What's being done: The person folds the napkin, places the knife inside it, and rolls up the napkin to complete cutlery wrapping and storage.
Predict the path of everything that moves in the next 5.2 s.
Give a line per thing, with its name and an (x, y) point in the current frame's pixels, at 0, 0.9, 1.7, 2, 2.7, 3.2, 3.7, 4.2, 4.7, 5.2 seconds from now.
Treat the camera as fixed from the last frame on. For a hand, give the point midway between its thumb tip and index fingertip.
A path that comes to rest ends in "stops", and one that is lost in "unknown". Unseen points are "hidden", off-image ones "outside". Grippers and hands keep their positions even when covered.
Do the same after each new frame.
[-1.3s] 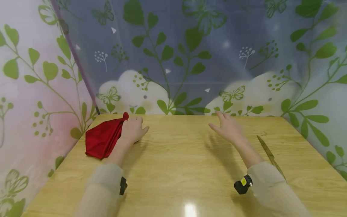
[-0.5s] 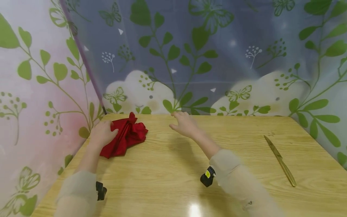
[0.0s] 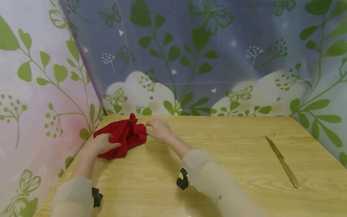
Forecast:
red cloth napkin: (121, 137) (120, 135) (135, 135) (145, 133) (162, 129) (179, 126) (191, 135) (185, 141) (182, 135) (194, 128)
left hand: (120, 141) (119, 147) (117, 141) (120, 135) (133, 125) (148, 116) (169, 121) (196, 122) (201, 121) (181, 121)
right hand: (148, 128) (137, 135) (160, 116) (174, 110) (202, 109) (223, 108) (223, 110) (206, 118) (211, 120) (223, 112)

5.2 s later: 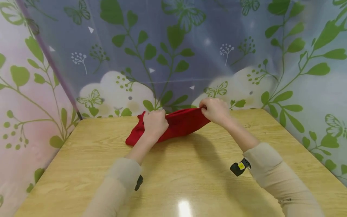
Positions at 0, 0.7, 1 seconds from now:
left hand: (161, 119) (124, 118) (120, 114)
right hand: (201, 108) (216, 104) (220, 101)

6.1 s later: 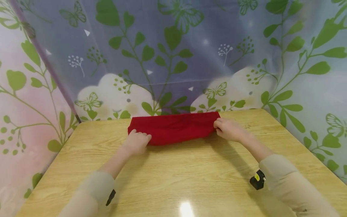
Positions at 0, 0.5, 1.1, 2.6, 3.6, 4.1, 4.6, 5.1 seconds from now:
red cloth napkin: (176, 129) (178, 126) (179, 131) (179, 128) (180, 133) stops
left hand: (147, 142) (139, 118) (147, 129) (159, 125) (166, 145) (162, 140) (155, 134) (153, 139)
right hand: (215, 129) (215, 111) (208, 126) (198, 119) (200, 130) (196, 146) (206, 146) (216, 137)

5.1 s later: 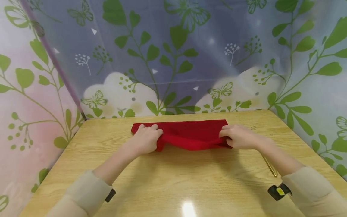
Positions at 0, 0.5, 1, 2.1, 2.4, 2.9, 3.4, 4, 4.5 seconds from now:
red cloth napkin: (185, 134) (185, 143) (184, 138) (183, 128) (182, 123) (179, 125) (180, 127) (180, 144) (181, 151)
left hand: (157, 138) (156, 151) (159, 146) (155, 134) (149, 126) (134, 121) (128, 129) (127, 158) (128, 177)
right hand: (221, 138) (215, 148) (212, 146) (215, 132) (219, 124) (223, 118) (227, 128) (230, 150) (234, 162)

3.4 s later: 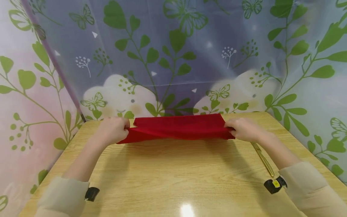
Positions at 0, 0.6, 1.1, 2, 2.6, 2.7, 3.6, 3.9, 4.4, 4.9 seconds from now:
red cloth napkin: (179, 128) (179, 145) (180, 152) (181, 159) (181, 158) (181, 158) (180, 156) (179, 156) (181, 160) (180, 163)
left hand: (127, 130) (127, 159) (127, 177) (130, 192) (136, 192) (137, 189) (135, 185) (135, 185) (135, 195) (146, 173)
right hand: (225, 129) (228, 150) (232, 163) (240, 176) (232, 174) (229, 178) (228, 175) (227, 175) (241, 184) (230, 173)

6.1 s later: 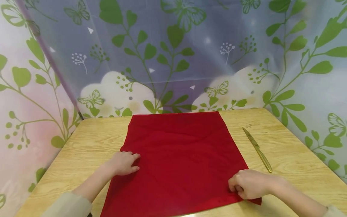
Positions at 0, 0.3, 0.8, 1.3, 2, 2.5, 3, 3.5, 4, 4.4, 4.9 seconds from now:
red cloth napkin: (178, 162) (178, 161) (179, 162) (178, 161) (176, 161) (176, 160) (172, 160) stops
left hand: (140, 161) (140, 160) (140, 161) (140, 161) (142, 162) (145, 160) (153, 154) (167, 143) (176, 139) stops
right hand: (234, 188) (235, 185) (240, 192) (242, 175) (236, 166) (233, 165) (213, 149) (192, 139) (182, 135) (182, 139) (184, 138)

